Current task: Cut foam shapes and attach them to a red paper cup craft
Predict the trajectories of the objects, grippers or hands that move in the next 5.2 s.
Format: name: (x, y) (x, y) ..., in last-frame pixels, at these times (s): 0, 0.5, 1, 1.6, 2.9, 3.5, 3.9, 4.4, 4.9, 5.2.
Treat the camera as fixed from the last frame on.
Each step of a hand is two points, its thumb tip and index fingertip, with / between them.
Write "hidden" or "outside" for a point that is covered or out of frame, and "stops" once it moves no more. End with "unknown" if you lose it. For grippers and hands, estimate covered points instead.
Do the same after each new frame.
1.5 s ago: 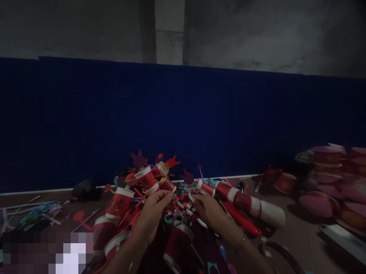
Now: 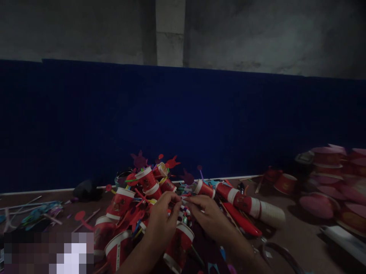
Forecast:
red paper cup with green sticks: (180, 247) (180, 247) (180, 247) (180, 247) (181, 240) (183, 243) (190, 248) (188, 261) (184, 245) (185, 240)
left hand: (179, 202)/(181, 204) (181, 203)/(182, 208) (175, 195)/(175, 200) (171, 194)/(169, 182) (182, 214)/(184, 216) (189, 220)/(193, 218) (189, 206)/(192, 220) (188, 228)/(183, 235) (190, 209)/(187, 217) (190, 212)/(189, 211)
right hand: (186, 202)/(180, 207) (188, 204)/(183, 212) (199, 202)/(196, 204) (191, 199)/(190, 203) (186, 203)/(190, 208) (187, 209)/(189, 212) (187, 209)/(189, 207) (194, 232)/(195, 222) (187, 211)/(191, 210) (189, 206)/(193, 208)

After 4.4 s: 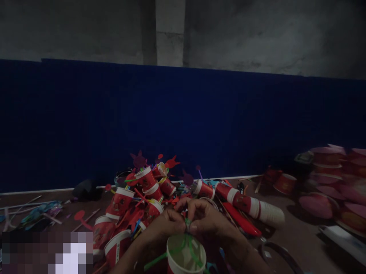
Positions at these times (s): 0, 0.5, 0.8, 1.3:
red paper cup with green sticks: (186, 260) (183, 245) (184, 240) (184, 232)
left hand: (187, 228)/(182, 235) (189, 208)/(186, 217) (189, 212)/(188, 211) (179, 206)/(183, 204)
right hand: (193, 231)/(194, 222) (186, 210)/(190, 210) (188, 206)/(192, 208) (186, 203)/(186, 208)

